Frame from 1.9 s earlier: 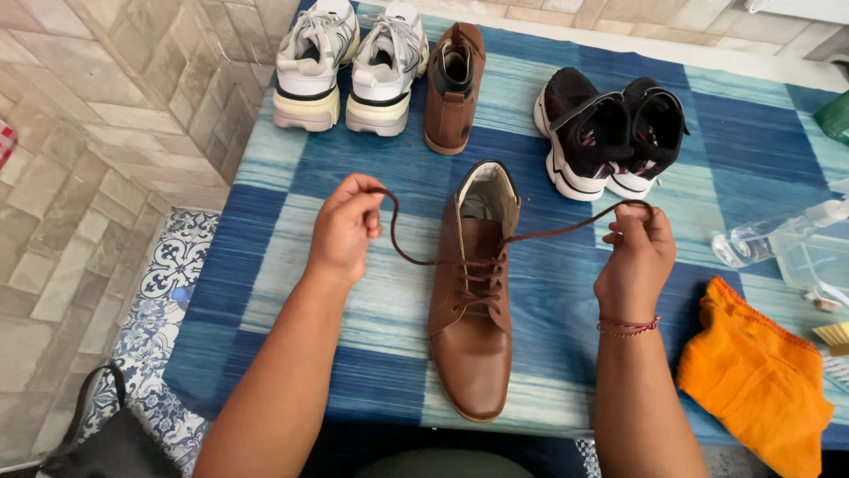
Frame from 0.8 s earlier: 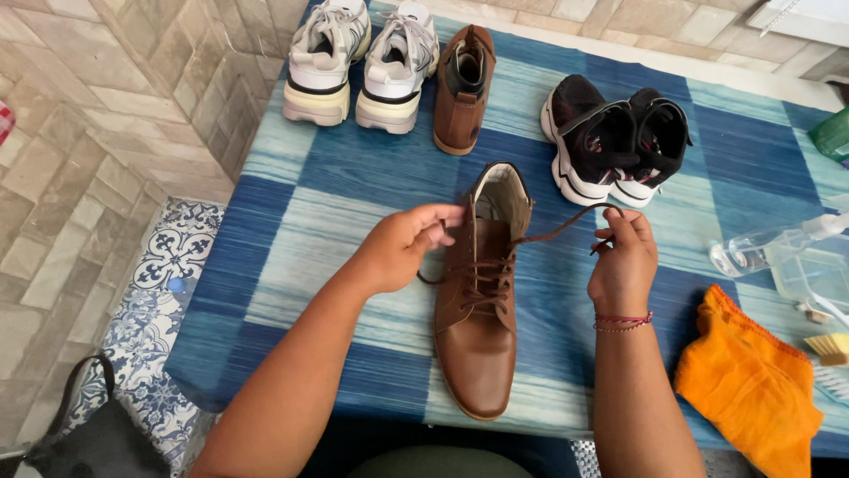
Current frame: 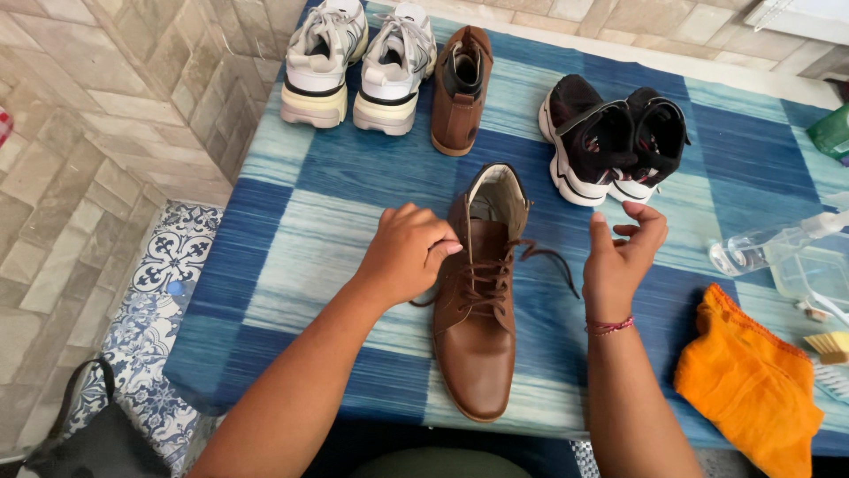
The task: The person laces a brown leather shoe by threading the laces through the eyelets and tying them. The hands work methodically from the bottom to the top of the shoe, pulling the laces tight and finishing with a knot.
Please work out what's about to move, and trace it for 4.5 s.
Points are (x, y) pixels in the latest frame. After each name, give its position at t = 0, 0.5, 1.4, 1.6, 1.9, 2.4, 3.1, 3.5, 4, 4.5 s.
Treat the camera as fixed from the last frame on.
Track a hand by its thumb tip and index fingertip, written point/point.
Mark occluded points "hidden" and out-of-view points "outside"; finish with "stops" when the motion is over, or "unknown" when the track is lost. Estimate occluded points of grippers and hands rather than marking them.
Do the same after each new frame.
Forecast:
left hand: (459, 249)/(447, 250) (467, 256)/(457, 253) (481, 260)/(462, 243) (485, 260)/(487, 234) (484, 259)/(480, 253) (490, 264)/(485, 264) (485, 259)/(483, 248) (482, 256)/(479, 259) (488, 266)/(485, 266) (488, 265)/(484, 246)
right hand: (598, 217)/(627, 209) (489, 268)/(491, 249) (484, 253)/(489, 257) (534, 249)/(527, 247) (580, 253)/(572, 250) (486, 280)/(489, 252) (575, 264)/(565, 255) (495, 273)/(505, 242) (497, 270)/(496, 261) (536, 262)/(534, 261)

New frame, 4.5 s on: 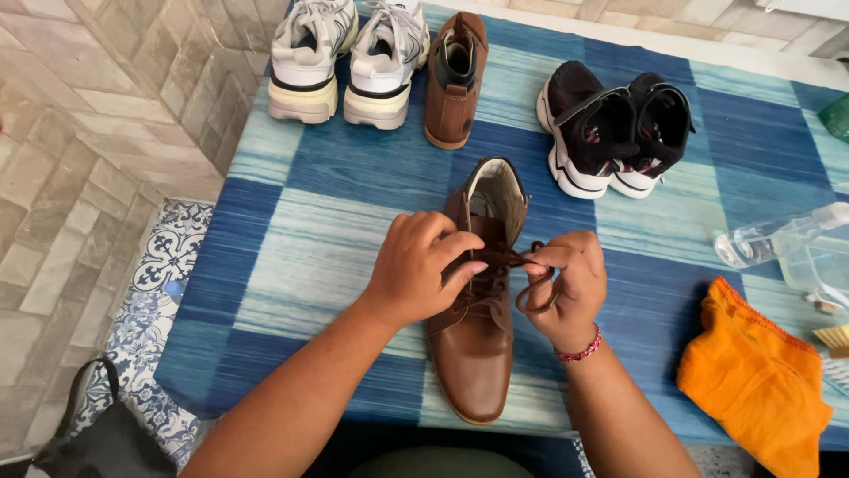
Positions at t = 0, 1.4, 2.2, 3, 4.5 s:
left hand: (484, 265)/(480, 245) (425, 217)/(432, 224) (331, 167)/(347, 193) (455, 242)/(452, 231) (453, 242)/(425, 211)
right hand: (534, 262)/(532, 260) (524, 253)/(523, 249) (671, 206)/(669, 198) (622, 210)/(639, 209) (526, 243)/(533, 238)

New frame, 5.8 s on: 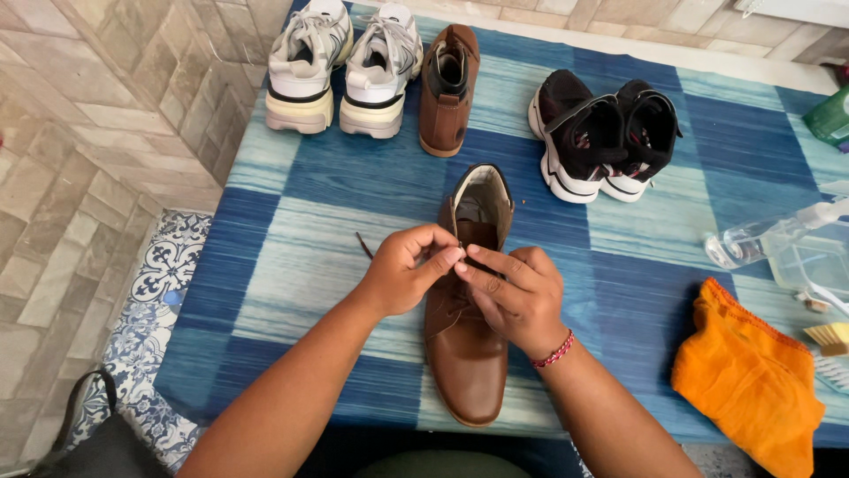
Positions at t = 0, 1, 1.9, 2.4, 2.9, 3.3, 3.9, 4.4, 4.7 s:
brown shoelace: (459, 279) (457, 273) (456, 273) (455, 273) (456, 273) (451, 268) (459, 275) (475, 261) (476, 262)
left hand: (459, 248)/(465, 256) (446, 254)/(442, 252) (445, 247)/(440, 250) (444, 247)/(443, 247) (452, 246)/(448, 248) (459, 246)/(445, 238) (456, 238)/(442, 229) (454, 253)/(466, 221) (443, 283)/(451, 230)
right hand: (475, 274)/(458, 269) (476, 265)/(467, 243) (474, 263)/(463, 240) (472, 265)/(462, 240) (472, 265)/(462, 238) (462, 264)/(458, 225) (478, 264)/(479, 220) (555, 236)/(588, 194) (574, 227)/(610, 188)

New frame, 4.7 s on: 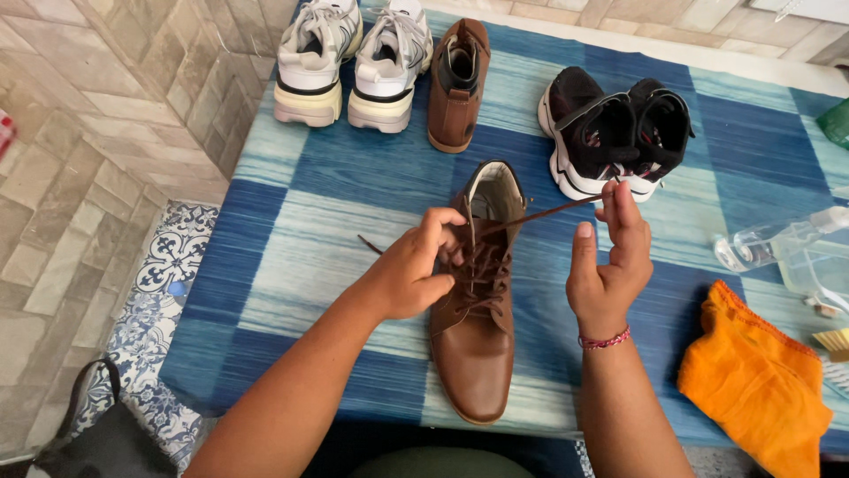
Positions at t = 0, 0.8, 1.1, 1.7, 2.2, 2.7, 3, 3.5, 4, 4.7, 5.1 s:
left hand: (452, 280)/(462, 227) (444, 275)/(444, 254) (431, 267)/(428, 263) (418, 275)/(411, 271) (422, 235)/(428, 226) (471, 266)/(466, 244) (470, 262)/(459, 252) (459, 244)/(448, 243) (409, 220)/(402, 237) (323, 173)/(342, 178) (471, 272)/(469, 248)
right hand: (587, 226)/(626, 187) (609, 212)/(656, 176) (616, 212)/(664, 177) (643, 208)/(669, 184) (595, 213)/(612, 198) (529, 229)/(527, 228) (579, 219)/(561, 226) (595, 221)/(578, 229) (590, 211)/(581, 215) (639, 204)/(640, 209) (539, 250)/(553, 215)

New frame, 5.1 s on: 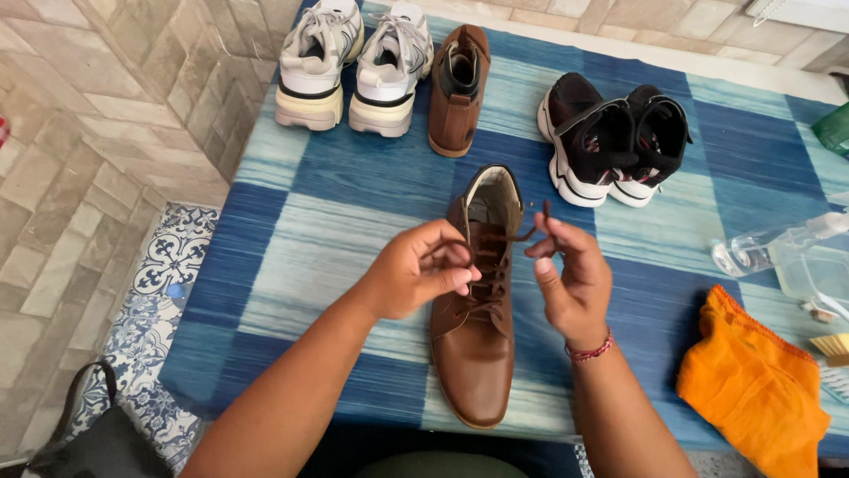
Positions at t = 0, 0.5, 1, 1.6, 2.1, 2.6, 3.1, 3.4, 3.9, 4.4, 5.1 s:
brown shoelace: (488, 266) (498, 260) (498, 263) (497, 267) (498, 269) (494, 277) stops
left hand: (470, 279)/(467, 254) (492, 290)/(487, 281) (484, 261)/(489, 222) (493, 288)/(500, 240) (507, 313)/(531, 282) (495, 291)/(508, 283) (481, 255)/(494, 237) (495, 269)/(505, 231) (499, 271)/(516, 237) (492, 253)/(510, 236) (492, 252)/(488, 251)
right hand: (537, 257)/(551, 223) (497, 281)/(491, 272) (472, 305)/(455, 308) (473, 314)/(446, 323) (474, 332)/(452, 336) (482, 341)/(455, 343) (602, 236)/(581, 234) (527, 245)/(532, 254) (514, 249)/(519, 249) (513, 246)/(515, 249) (500, 251)/(512, 241)

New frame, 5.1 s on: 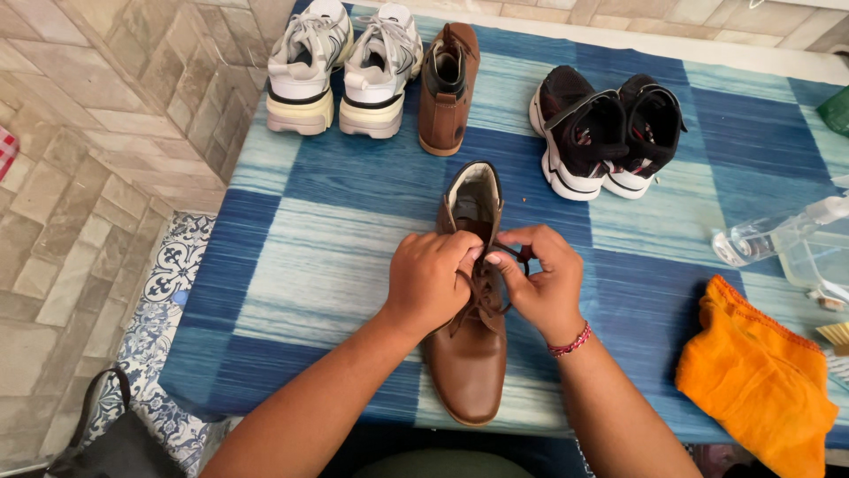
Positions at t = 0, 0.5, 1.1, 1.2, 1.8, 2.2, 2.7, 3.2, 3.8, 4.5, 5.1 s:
brown shoelace: (484, 279) (477, 277) (489, 263) (489, 260) (487, 262) (487, 264) (501, 264) (494, 270) (493, 272) (480, 267) (475, 265)
left hand: (478, 251)/(476, 250) (480, 260)/(475, 259) (474, 271)/(457, 240) (457, 259)/(456, 234) (450, 250)/(466, 222) (446, 251)/(460, 227) (503, 282)/(486, 255) (488, 248)/(471, 249) (459, 253)/(487, 243) (458, 241)/(452, 253) (473, 245)/(471, 239)
right hand: (486, 250)/(498, 240) (494, 253)/(488, 247) (594, 245)/(591, 243) (623, 241)/(621, 238) (659, 227)/(661, 227) (673, 240)/(685, 240) (618, 201)/(617, 196) (626, 149)/(623, 143) (685, 156)/(681, 153) (511, 242)/(527, 234) (492, 228)/(504, 234)

